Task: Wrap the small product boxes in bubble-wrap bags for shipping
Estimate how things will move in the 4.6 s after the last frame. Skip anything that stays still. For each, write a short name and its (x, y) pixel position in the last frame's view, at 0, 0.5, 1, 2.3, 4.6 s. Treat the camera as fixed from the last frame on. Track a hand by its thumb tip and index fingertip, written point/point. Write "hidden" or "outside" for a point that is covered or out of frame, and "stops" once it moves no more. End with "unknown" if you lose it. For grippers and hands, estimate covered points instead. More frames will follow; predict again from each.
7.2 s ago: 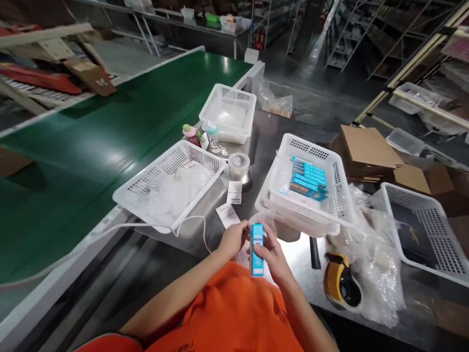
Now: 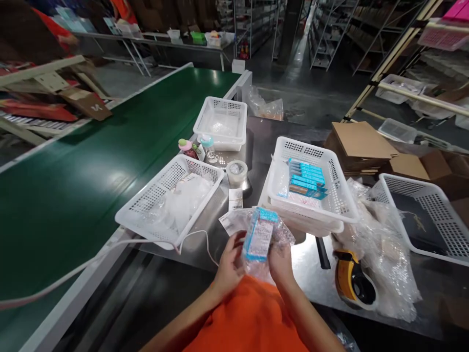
small blue product box: (260, 235) (270, 236) (281, 237) (254, 257) (263, 228)
clear bubble-wrap bag: (259, 241) (269, 245) (279, 249) (256, 263) (263, 229)
clear bubble-wrap bag: (253, 231) (244, 243) (250, 234) (248, 251) (261, 226)
left hand: (251, 256)/(250, 257) (235, 241)/(235, 244) (243, 263)/(245, 268) (233, 229)/(231, 233) (244, 234)/(247, 239)

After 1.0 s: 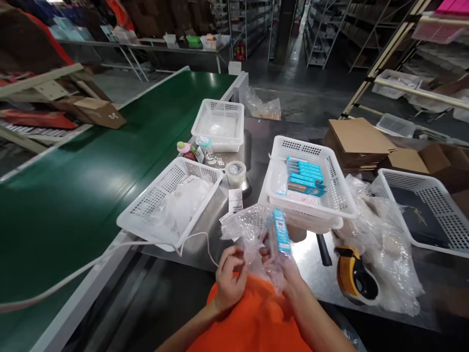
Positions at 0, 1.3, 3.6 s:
small blue product box: (280, 235) (254, 255) (263, 226)
clear bubble-wrap bag: (278, 246) (257, 261) (263, 227)
clear bubble-wrap bag: (249, 233) (249, 250) (261, 224)
left hand: (244, 261)/(246, 266) (233, 228)/(231, 232) (244, 233)/(247, 238)
right hand: (266, 241)/(265, 243) (266, 255)/(256, 248) unknown

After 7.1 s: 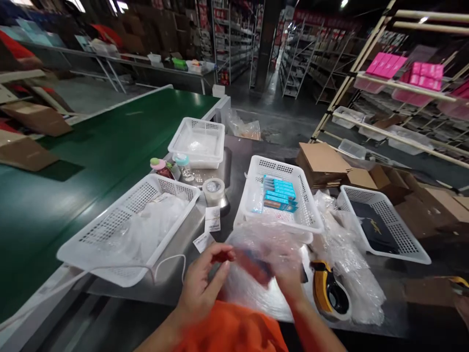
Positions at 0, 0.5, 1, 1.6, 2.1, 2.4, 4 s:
small blue product box: (256, 262) (279, 211) hidden hidden (278, 192) stops
small blue product box: hidden hidden hidden (255, 223) (224, 271) (219, 275) (239, 265)
clear bubble-wrap bag: (259, 259) (279, 211) hidden hidden (278, 192) stops
clear bubble-wrap bag: (262, 254) (278, 211) hidden hidden (278, 192) stops
left hand: (226, 258)/(231, 250) (228, 263)/(229, 267) (184, 246)/(185, 248) (211, 230)/(228, 232) (225, 265)/(227, 255) (221, 268)/(221, 260) (99, 233)/(78, 223)
right hand: (264, 250)/(262, 241) (284, 217)/(281, 216) (276, 192)/(272, 194) (264, 232)/(258, 230) (228, 256)/(229, 243) (224, 263)/(222, 250) (238, 259)/(248, 245)

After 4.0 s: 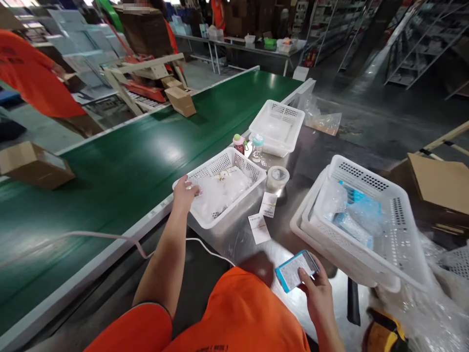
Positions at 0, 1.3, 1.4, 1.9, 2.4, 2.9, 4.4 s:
small blue product box: (296, 271) (294, 254) (293, 252) (293, 250) (286, 271) (287, 274) (279, 278)
clear bubble-wrap bag: (203, 194) (272, 241) (272, 238) (262, 260) (275, 238) (269, 234) (270, 237)
left hand: (199, 187)/(190, 175) (261, 225)/(260, 207) (261, 227)/(259, 208) (267, 248)/(267, 253) (276, 248)/(276, 253) (276, 255)/(284, 250) (271, 254)/(279, 256)
right hand: (300, 265)/(307, 254) (305, 252)/(302, 241) (304, 250)/(303, 238) (301, 244)/(301, 237) (299, 264)/(302, 241) (290, 268)/(290, 249) (280, 269)/(275, 252)

